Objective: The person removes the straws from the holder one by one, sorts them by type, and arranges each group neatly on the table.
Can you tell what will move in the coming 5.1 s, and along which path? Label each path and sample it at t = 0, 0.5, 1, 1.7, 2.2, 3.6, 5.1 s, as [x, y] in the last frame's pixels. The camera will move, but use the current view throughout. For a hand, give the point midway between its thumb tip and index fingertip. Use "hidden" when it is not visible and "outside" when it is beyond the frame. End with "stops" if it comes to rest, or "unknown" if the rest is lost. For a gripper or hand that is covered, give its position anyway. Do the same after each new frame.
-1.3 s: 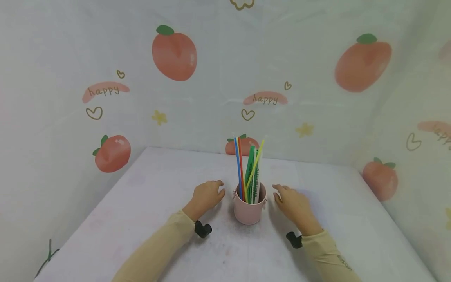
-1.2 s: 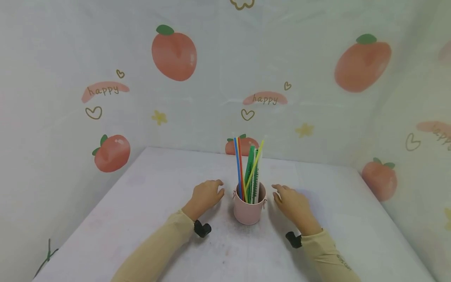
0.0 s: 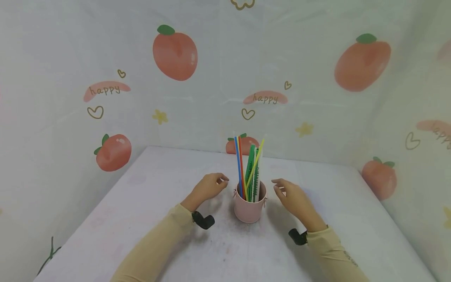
left hand: [226, 183] [229, 176] [231, 167] [235, 168] [236, 170] [239, 176] [238, 176]
right hand: [273, 185] [272, 180] [272, 182] [266, 195] [262, 201] [255, 209] [255, 209]

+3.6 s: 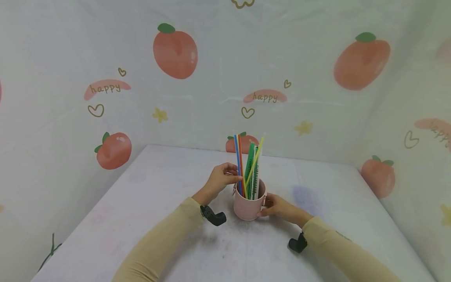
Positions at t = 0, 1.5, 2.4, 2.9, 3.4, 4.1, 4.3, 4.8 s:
blue straw: [238, 165] [238, 165] [233, 151] [218, 126] [219, 160] [220, 194] [220, 198] [220, 199]
left hand: [239, 174] [238, 174] [232, 154] [215, 124] [216, 154] [219, 189] [219, 192] [220, 194]

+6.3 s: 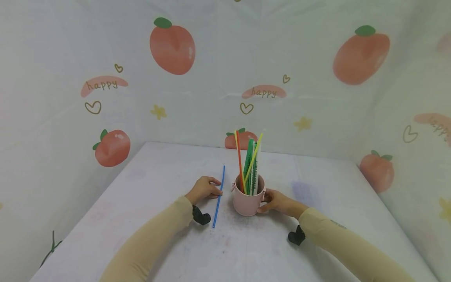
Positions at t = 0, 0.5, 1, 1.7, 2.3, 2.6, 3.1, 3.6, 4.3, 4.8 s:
left hand: [219, 191] [219, 190] [219, 191] [219, 191] [219, 190] [220, 185] [229, 165] [237, 166] stops

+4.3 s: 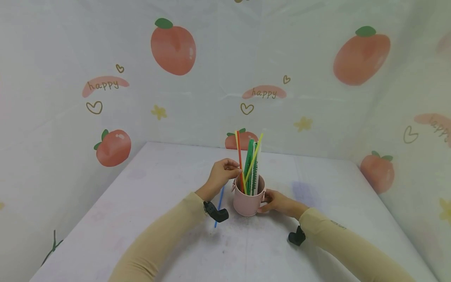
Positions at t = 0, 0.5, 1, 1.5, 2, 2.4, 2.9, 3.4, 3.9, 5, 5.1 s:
red straw: [241, 162] [239, 161] [237, 158] [233, 151] [221, 135] [217, 146] [216, 170] [215, 182] [215, 189] [215, 196] [215, 196]
left hand: [239, 169] [237, 168] [236, 163] [231, 152] [218, 131] [214, 140] [215, 161] [215, 174] [214, 182] [214, 190] [214, 190]

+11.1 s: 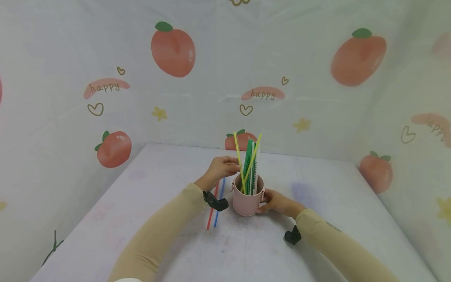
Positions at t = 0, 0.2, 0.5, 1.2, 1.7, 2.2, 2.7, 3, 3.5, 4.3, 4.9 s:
yellow straw: [240, 163] [240, 163] [240, 162] [235, 154] [227, 142] [217, 149] [215, 170] [212, 177] [211, 188] [209, 196] [209, 196]
left hand: [238, 164] [239, 165] [239, 165] [232, 152] [222, 134] [213, 139] [213, 158] [211, 166] [210, 177] [209, 186] [209, 187]

